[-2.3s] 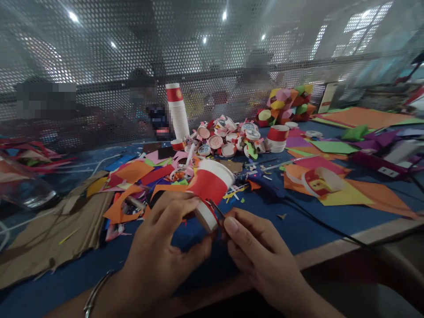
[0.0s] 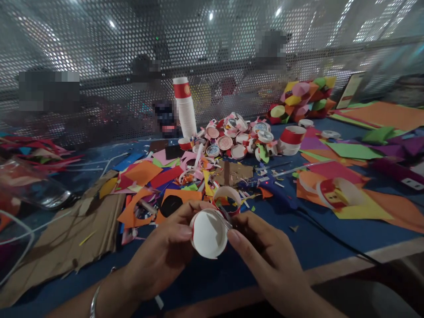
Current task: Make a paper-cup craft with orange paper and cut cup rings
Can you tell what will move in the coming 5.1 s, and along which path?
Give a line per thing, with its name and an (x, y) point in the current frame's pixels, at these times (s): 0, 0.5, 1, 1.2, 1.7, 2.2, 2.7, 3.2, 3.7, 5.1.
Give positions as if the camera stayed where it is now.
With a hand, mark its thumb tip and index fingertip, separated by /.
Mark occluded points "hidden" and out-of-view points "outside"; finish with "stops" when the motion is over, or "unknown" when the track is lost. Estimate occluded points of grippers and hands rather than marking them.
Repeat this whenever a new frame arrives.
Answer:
white paper cup base with red edge: (209, 233) (212, 233) (209, 232) (210, 233) (208, 231) (211, 236) (210, 233) (203, 212) (216, 226) (216, 236)
small metal thread snips: (229, 221) (230, 225) (232, 228) (232, 229) (233, 229) (233, 230) (232, 228) (239, 234) (236, 243) (239, 231)
left hand: (199, 232)/(213, 212) (201, 232)/(218, 214) (199, 223)/(219, 220) (199, 226)/(220, 220) (198, 221)/(218, 219) (202, 223)/(222, 226) (203, 220)/(221, 224) (194, 205)/(208, 202) (207, 212)/(218, 214) (209, 220)/(223, 221)
right hand: (226, 229)/(229, 239) (231, 232)/(235, 246) (232, 233)/(233, 248) (232, 234)/(232, 249) (234, 233)/(236, 247) (233, 235)/(235, 249) (233, 234)/(235, 248) (233, 237)/(234, 243) (229, 248)/(230, 249) (237, 235)/(239, 244)

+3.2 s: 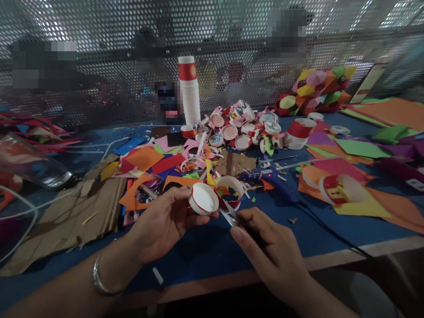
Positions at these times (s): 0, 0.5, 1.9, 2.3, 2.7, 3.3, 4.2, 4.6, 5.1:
white paper cup base with red edge: (204, 200) (216, 213) (217, 222) (217, 225) (216, 223) (217, 216) (209, 203) (189, 186) (190, 188)
small metal thread snips: (238, 223) (235, 230) (238, 219) (238, 220) (240, 222) (243, 218) (241, 221) (240, 206) (240, 202)
left hand: (195, 193)/(210, 190) (207, 200)/(219, 202) (211, 207)/(224, 209) (212, 211)/(225, 210) (208, 206)/(229, 211) (221, 236)/(222, 199) (212, 218)/(207, 189) (197, 189)/(187, 172) (197, 191)/(186, 174)
right hand: (233, 225)/(233, 230) (228, 234)/(228, 235) (237, 223)/(237, 232) (238, 226)/(237, 234) (239, 224)/(239, 235) (244, 224)/(244, 234) (241, 228)/(239, 233) (229, 211)/(233, 199) (240, 208)/(235, 205)

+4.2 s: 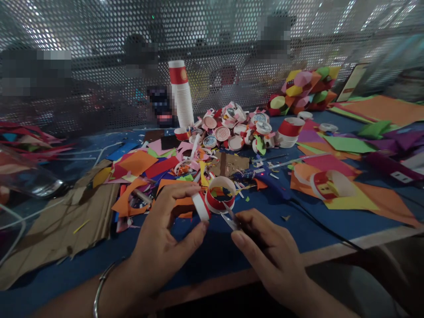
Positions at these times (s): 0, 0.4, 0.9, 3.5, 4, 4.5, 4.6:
white paper cup base with red edge: (201, 206) (182, 189) (183, 191) (198, 204) (199, 204) (198, 197) (196, 198)
red and white paper cup ring: (221, 193) (220, 194) (217, 196) (294, 113) (290, 115) (290, 123) (290, 123)
small metal thread snips: (234, 222) (233, 207) (233, 203) (304, 105) (302, 109) (280, 148) (257, 181)
red and white paper cup ring with yellow logo: (332, 185) (332, 185) (332, 185) (289, 123) (286, 124) (289, 131) (289, 131)
left hand: (205, 221)/(199, 192) (189, 192)/(179, 176) (189, 194)/(179, 178) (201, 211)/(200, 190) (202, 211)/(201, 188) (205, 205)/(195, 185) (206, 208)/(192, 187)
right hand: (233, 229)/(232, 234) (222, 213)/(226, 200) (233, 209)/(229, 207) (295, 114)/(298, 105) (290, 118)/(298, 113) (270, 158)/(281, 158) (251, 186)/(258, 184)

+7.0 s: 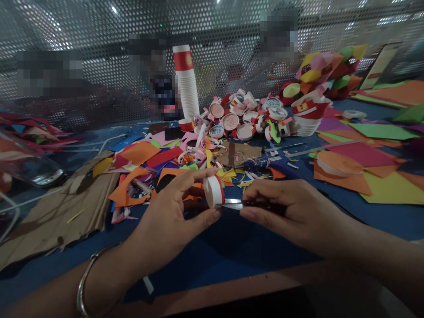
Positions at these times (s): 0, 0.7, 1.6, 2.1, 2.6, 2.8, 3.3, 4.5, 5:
white paper cup base with red edge: (214, 192) (215, 193) (210, 188) (215, 195) (217, 195) (217, 196) (214, 195) (224, 207) (201, 179)
small metal thread snips: (244, 204) (242, 208) (242, 201) (243, 201) (244, 205) (246, 205) (254, 185) (241, 177) (232, 185)
left hand: (225, 209)/(219, 172) (226, 212)/(220, 174) (223, 204)/(217, 168) (222, 213)/(223, 171) (221, 213)/(229, 170) (222, 213)/(229, 170) (219, 185)/(226, 183) (236, 211)/(237, 197) (216, 200)/(206, 162)
right hand: (238, 209)/(248, 216) (238, 212)/(251, 221) (241, 204)/(253, 214) (240, 203)/(253, 214) (243, 210)/(257, 218) (244, 209)/(257, 217) (250, 189)/(257, 203) (220, 185)/(243, 192) (228, 192)/(233, 200)

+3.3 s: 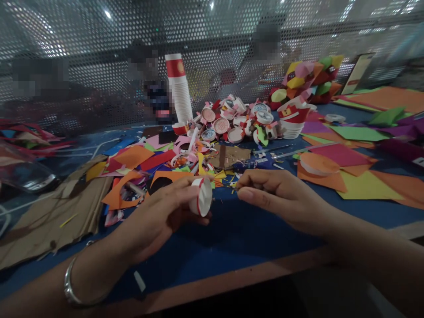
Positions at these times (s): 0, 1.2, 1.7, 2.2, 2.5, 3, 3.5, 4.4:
white paper cup base with red edge: (201, 196) (210, 207) (190, 182) (188, 183) (189, 183) (191, 186) (194, 188) (194, 190)
small metal thread snips: (237, 186) (226, 179) (218, 187) (217, 195) (219, 195) (220, 198) (222, 198) (220, 203)
left hand: (205, 187)/(213, 185) (219, 210)/(222, 197) (204, 201)/(195, 166) (199, 198)/(192, 166) (200, 199)/(192, 168) (200, 202)/(195, 169) (205, 203)/(197, 172) (204, 207)/(199, 174)
right hand: (232, 190)/(242, 203) (206, 187)/(228, 193) (214, 193)/(220, 201) (212, 200)/(219, 208) (212, 202)/(220, 209) (216, 205)/(221, 211) (216, 203)/(222, 212) (215, 205)/(224, 221)

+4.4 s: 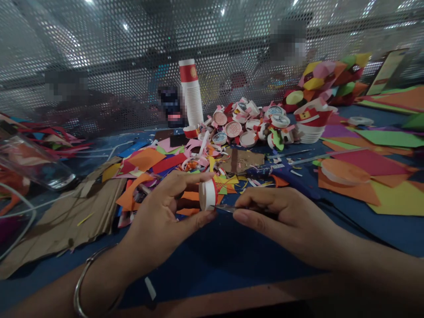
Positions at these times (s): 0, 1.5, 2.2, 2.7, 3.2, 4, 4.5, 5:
white paper cup base with red edge: (208, 195) (220, 238) (213, 214) (216, 222) (214, 218) (217, 214) (223, 226) (219, 240)
small metal thread snips: (235, 210) (241, 202) (237, 206) (238, 212) (236, 207) (238, 199) (241, 205) (243, 207)
left hand: (219, 214)/(213, 178) (231, 224)/(228, 236) (216, 214)/(224, 213) (223, 224)/(231, 226) (224, 217)/(219, 224) (236, 232)/(217, 210) (228, 225)/(227, 219) (226, 217)/(230, 221)
right hand: (230, 213)/(240, 229) (224, 227)/(238, 224) (228, 218)/(232, 217) (231, 225)/(242, 229) (233, 207)/(245, 224) (223, 223)/(231, 218) (229, 227)/(243, 222) (228, 231)/(240, 224)

